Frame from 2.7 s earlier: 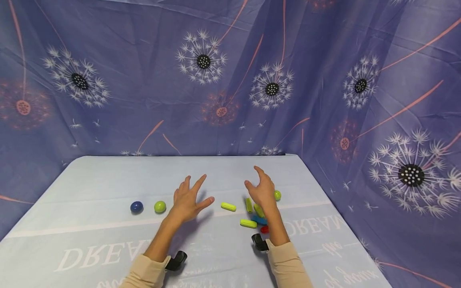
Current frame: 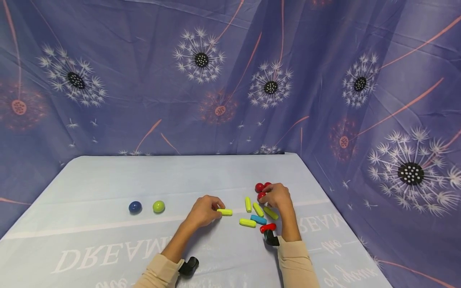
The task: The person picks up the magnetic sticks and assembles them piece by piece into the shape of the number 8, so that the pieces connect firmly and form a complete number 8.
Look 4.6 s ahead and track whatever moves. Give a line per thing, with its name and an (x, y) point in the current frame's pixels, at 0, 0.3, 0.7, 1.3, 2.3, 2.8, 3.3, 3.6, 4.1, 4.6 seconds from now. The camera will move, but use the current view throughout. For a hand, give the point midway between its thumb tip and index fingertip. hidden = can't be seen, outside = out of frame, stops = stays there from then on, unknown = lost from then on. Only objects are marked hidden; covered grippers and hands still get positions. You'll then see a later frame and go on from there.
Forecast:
yellow-green magnetic stick: (225, 212) (225, 212) (219, 208) (207, 202) (200, 203) stops
red magnetic ball: (262, 197) (262, 197) (252, 191) (231, 193) (215, 200) stops
left hand: (222, 215) (221, 215) (216, 211) (204, 205) (196, 206) stops
right hand: (263, 199) (263, 199) (252, 192) (230, 195) (213, 201) stops

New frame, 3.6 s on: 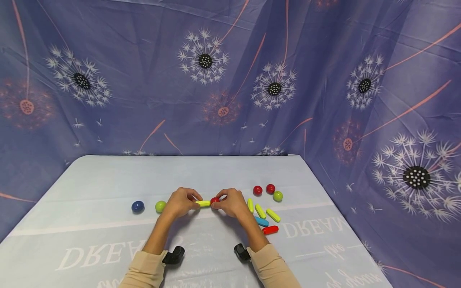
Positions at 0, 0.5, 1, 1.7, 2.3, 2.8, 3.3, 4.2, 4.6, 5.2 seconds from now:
green magnetic ball: (161, 206) (161, 206) (161, 206) (161, 206) (161, 206) (161, 207) (161, 207) (181, 205) (187, 205) (190, 204)
left hand: (199, 206) (199, 207) (199, 206) (178, 197) (159, 202) (160, 207) (160, 209) (181, 207) (187, 208) (190, 207)

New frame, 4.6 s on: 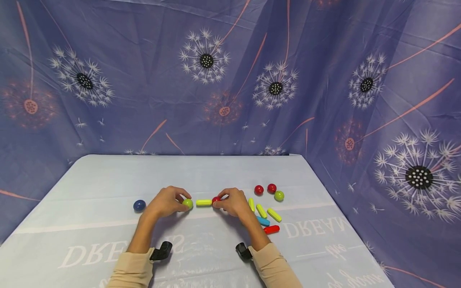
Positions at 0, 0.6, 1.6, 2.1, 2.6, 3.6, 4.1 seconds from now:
right hand: (214, 204) (214, 203) (214, 203) (225, 197) (245, 199) (244, 205) (242, 205)

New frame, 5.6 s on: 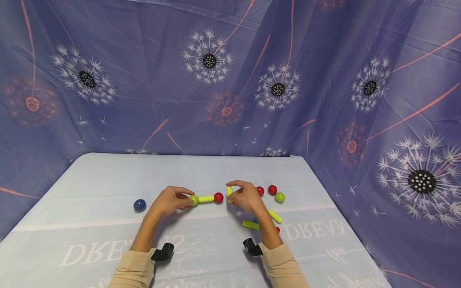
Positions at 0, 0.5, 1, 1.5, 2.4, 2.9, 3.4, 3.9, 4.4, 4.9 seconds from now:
yellow-green magnetic stick: (230, 194) (217, 199) (207, 205) (202, 208) (198, 210) stops
right hand: (227, 193) (216, 199) (206, 206) (200, 209) (196, 212) (197, 212) (196, 214) (195, 214) (200, 198) (199, 192)

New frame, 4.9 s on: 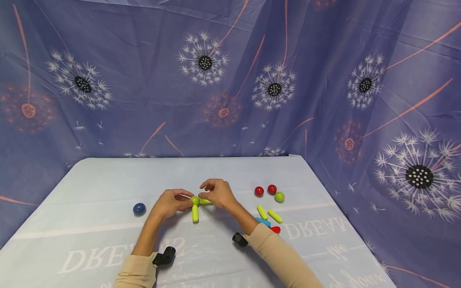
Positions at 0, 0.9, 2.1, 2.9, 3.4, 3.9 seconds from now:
blue magnetic ball: (139, 210) (139, 210) (139, 210) (140, 209) (143, 209) (165, 208)
left hand: (192, 202) (192, 202) (140, 198) (137, 208) (140, 208) (165, 209)

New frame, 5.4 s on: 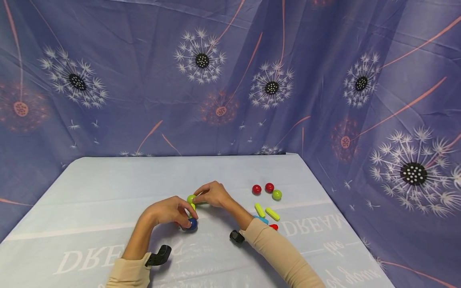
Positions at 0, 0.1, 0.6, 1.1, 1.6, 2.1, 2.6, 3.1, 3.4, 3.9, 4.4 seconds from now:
yellow-green magnetic stick: hidden hidden hidden (200, 201) (200, 194) (199, 190) stops
green magnetic ball: (192, 200) (192, 200) (192, 200) (191, 198) (189, 192) (188, 189) stops
yellow-green magnetic stick: (192, 210) (192, 210) (192, 210) (192, 209) (190, 202) (189, 198) stops
blue magnetic ball: (192, 225) (192, 225) (192, 225) (192, 223) (190, 214) (189, 210) stops
left hand: (192, 225) (192, 225) (193, 226) (192, 223) (190, 215) (187, 211) stops
right hand: (192, 200) (192, 200) (192, 200) (191, 198) (189, 192) (188, 188) (191, 185) (207, 183) (213, 187) (227, 203) (242, 220)

